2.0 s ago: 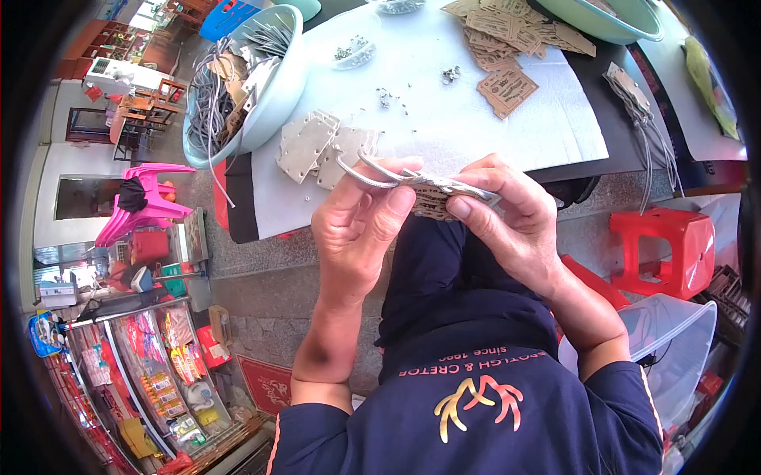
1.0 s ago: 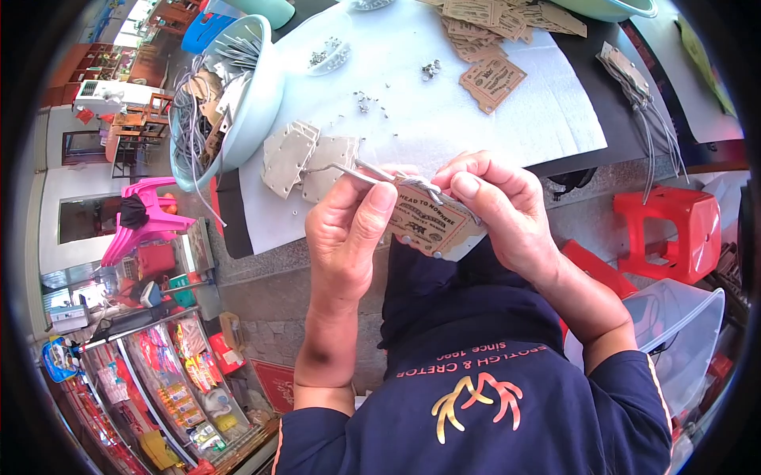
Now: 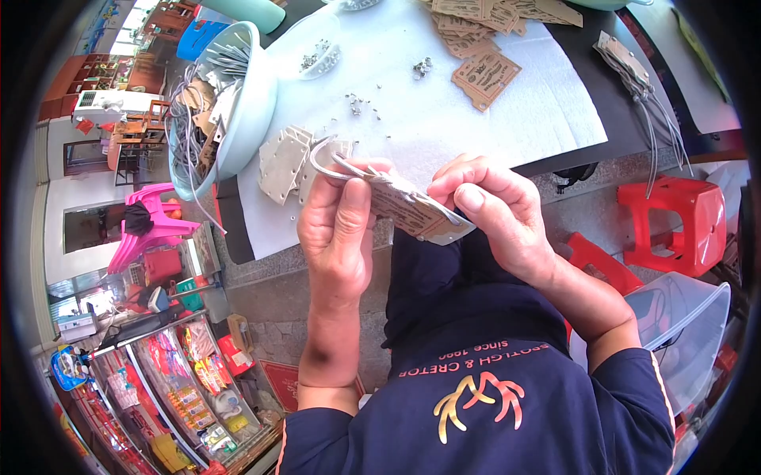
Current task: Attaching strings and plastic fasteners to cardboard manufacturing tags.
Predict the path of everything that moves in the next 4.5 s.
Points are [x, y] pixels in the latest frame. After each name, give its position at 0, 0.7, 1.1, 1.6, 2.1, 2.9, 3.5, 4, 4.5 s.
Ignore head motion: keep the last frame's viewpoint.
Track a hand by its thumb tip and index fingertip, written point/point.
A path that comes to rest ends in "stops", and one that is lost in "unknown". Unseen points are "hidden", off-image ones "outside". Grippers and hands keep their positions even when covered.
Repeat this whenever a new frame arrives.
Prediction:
brown printed cardboard tag: [416, 214] [405, 212] [409, 214] [415, 234] [423, 239] [416, 234] [408, 231] [403, 232] [409, 230]
grey cord: [375, 177] [375, 168] [381, 171] [388, 182] [394, 181] [401, 172] stops
left hand: [350, 189]/[368, 164] [356, 178]/[375, 163] [373, 183]/[389, 163] [398, 199]/[407, 173] [403, 200]/[410, 172] [399, 191]/[401, 177] [382, 189]/[387, 173] [375, 183]/[384, 164] [390, 186]/[390, 170]
right hand: [465, 190]/[436, 193] [446, 205]/[432, 205] [430, 191]/[430, 166] [425, 195]/[425, 181] [430, 189]/[434, 181] [431, 186]/[429, 174] [441, 173]/[425, 169] [435, 186]/[419, 181] [429, 192]/[427, 175]

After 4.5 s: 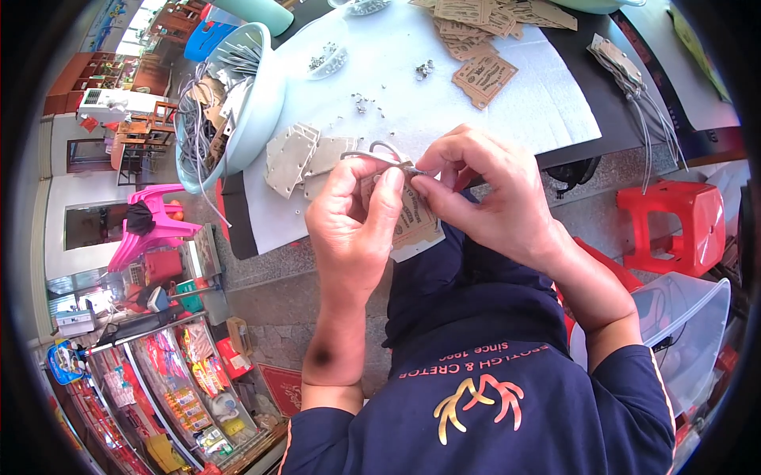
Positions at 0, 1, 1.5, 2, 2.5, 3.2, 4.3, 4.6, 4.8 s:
brown printed cardboard tag: [411, 218] [401, 216] [408, 225] [417, 238] [410, 237] [403, 234] [388, 224] [372, 222] [377, 221]
grey cord: [402, 164] [402, 161] [408, 168] [419, 172] [419, 186] [406, 177] [400, 179] [391, 201] [420, 195]
left hand: [394, 177]/[394, 162] [380, 175]/[381, 159] [388, 184]/[393, 166] [403, 196]/[409, 173] [393, 194]/[401, 181] [400, 192]/[400, 173] [379, 179]/[373, 161] [360, 176]/[359, 160] [365, 175]/[363, 155]
right hand: [431, 183]/[429, 166] [431, 152]/[419, 157] [435, 155]/[418, 161] [448, 149]/[426, 159] [465, 132]/[433, 157] [430, 193]/[435, 177] [421, 219]/[433, 176] [435, 248]/[441, 231] [519, 248]/[505, 239]

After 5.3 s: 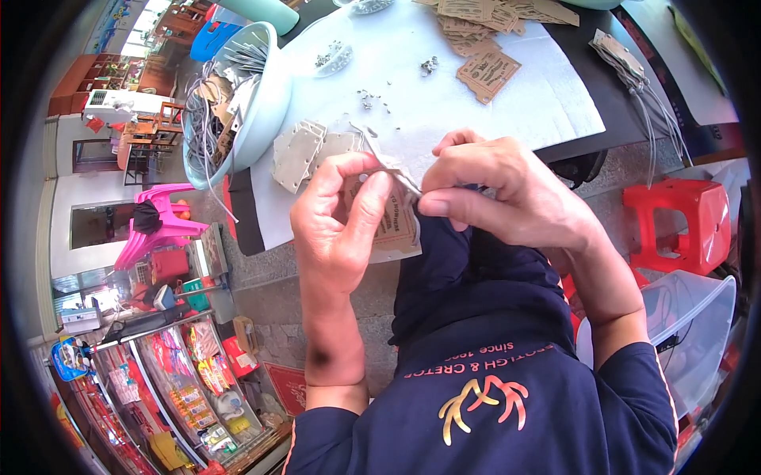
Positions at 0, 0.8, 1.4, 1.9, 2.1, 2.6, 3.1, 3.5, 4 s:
brown printed cardboard tag: [388, 218] [381, 255] [380, 252] [374, 244] [380, 244] [385, 231] [391, 222] [393, 211] [402, 198]
grey cord: [402, 178] [450, 181] [439, 216] [426, 222] [427, 213] [428, 206] [428, 198] [421, 186] [420, 170]
left hand: [377, 176]/[372, 161] [370, 208]/[393, 193] [372, 203]/[396, 186] [374, 197]/[385, 164] [379, 194]/[374, 160] [388, 196]/[381, 160] [393, 194]/[379, 166] [394, 192]/[375, 170] [393, 175]/[375, 150]
right hand: [432, 207]/[441, 207] [575, 36]/[554, 25] [459, 128]/[438, 113] [422, 163]/[418, 156] [425, 154]/[424, 147] [430, 147]/[422, 141] [424, 145]/[416, 134] [440, 182]/[442, 174] [430, 189]/[429, 169]

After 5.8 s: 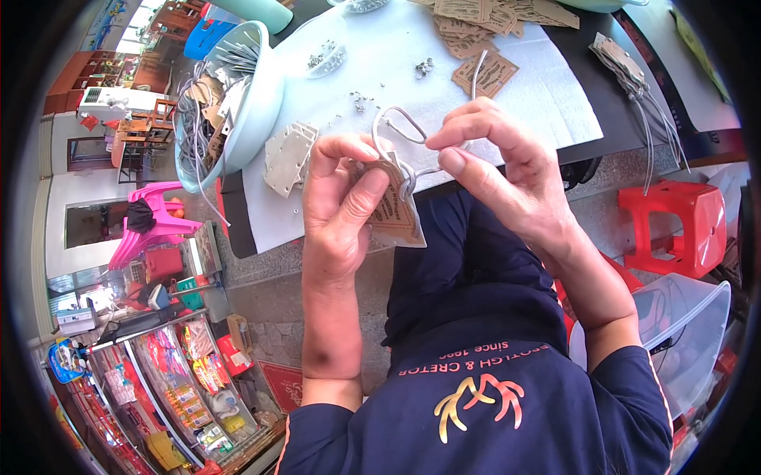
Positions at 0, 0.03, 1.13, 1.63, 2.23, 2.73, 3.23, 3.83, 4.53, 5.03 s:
brown printed cardboard tag: [394, 205] [394, 205] [397, 210] [401, 208] [398, 206] [399, 208] [400, 209] [400, 214] [408, 210] [409, 210]
grey cord: [411, 173] [412, 173] [415, 157] [413, 154] stops
right hand: [449, 161]/[437, 153] [452, 160]/[441, 151] [446, 171]/[428, 162] [440, 174]/[423, 157] [437, 169]/[420, 149] [433, 167]/[415, 154] [435, 161]/[418, 154] [437, 161]/[414, 148] [434, 181]/[427, 163] [427, 160]/[428, 167]

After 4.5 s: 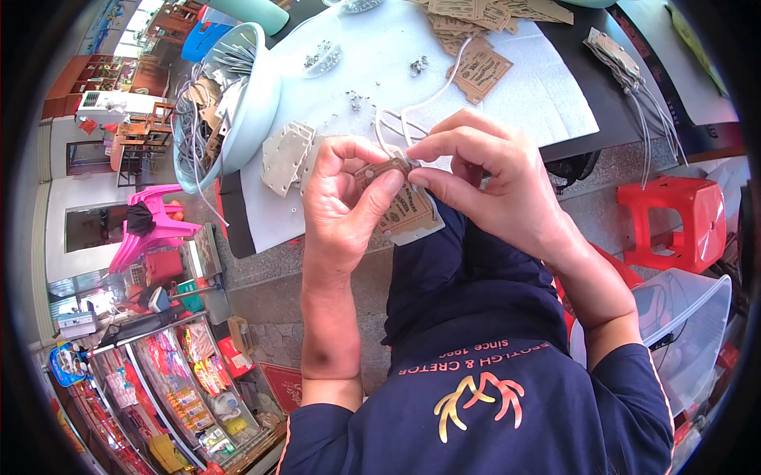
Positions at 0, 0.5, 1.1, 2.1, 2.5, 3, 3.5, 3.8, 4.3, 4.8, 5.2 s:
brown printed cardboard tag: [404, 205] [405, 205] [396, 211] [378, 203] [386, 205] [371, 167] [361, 122] [357, 112] [345, 115] [348, 119] [342, 123]
grey cord: [405, 142] [409, 147] [403, 151] [376, 142] [392, 148] [383, 105] [380, 70] [376, 59] [362, 64] [369, 70] [361, 74]
left hand: [397, 176]/[377, 155] [400, 175]/[383, 153] [389, 180]/[371, 158] [364, 167]/[343, 151] [379, 174]/[360, 153] [356, 127]/[336, 108] [362, 92]/[343, 72] [352, 80]/[334, 60] [336, 80]/[316, 64] [344, 86]/[327, 71] [343, 87]/[329, 72]
right hand: [430, 176]/[422, 159] [423, 156]/[424, 163] [422, 163]/[414, 160] [423, 139]/[412, 124] [419, 166]/[419, 156] [408, 108]/[408, 104] [403, 78]/[412, 68] [408, 57]/[409, 44] [391, 65]/[392, 57] [383, 73]/[384, 57] [383, 70]/[372, 52]

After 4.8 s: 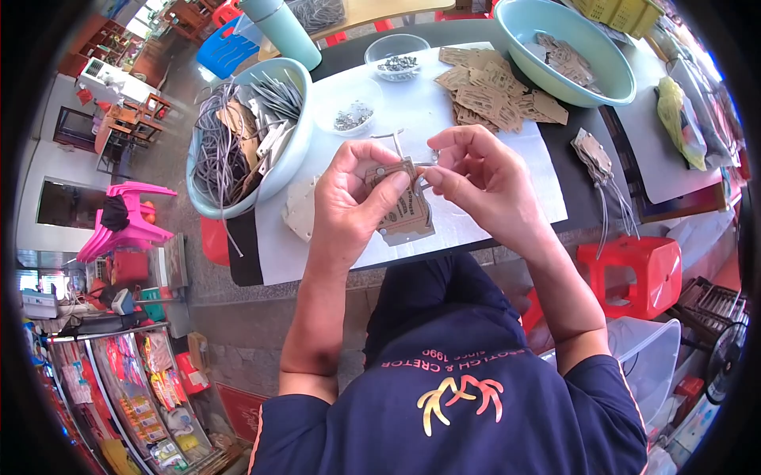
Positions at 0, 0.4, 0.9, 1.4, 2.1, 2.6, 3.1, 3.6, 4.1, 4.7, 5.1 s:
brown printed cardboard tag: [401, 204] [393, 204] [388, 205] [384, 206] [388, 205] [385, 204] [374, 207] [391, 212] [383, 214] [401, 228] [400, 226]
grey cord: [421, 166] [417, 170] [411, 167] [406, 169] [415, 167] [424, 163] [418, 160] [417, 177] [434, 167] [427, 207] [420, 204]
left hand: [403, 177]/[390, 160] [399, 175]/[388, 158] [416, 188]/[391, 167] [408, 183]/[384, 167] [412, 185]/[391, 166] [407, 182]/[383, 163] [397, 181]/[371, 160] [417, 193]/[395, 172] [409, 196]/[385, 177] [409, 212]/[404, 181] [409, 213]/[403, 175]
right hand: [434, 175]/[432, 157] [434, 172]/[427, 153] [428, 173]/[425, 156] [430, 182]/[426, 166] [434, 184]/[434, 167] [435, 184]/[434, 166] [458, 157]/[448, 155] [434, 180]/[439, 172] [494, 136]/[477, 146] [442, 152]/[434, 167] [441, 163]/[423, 163]

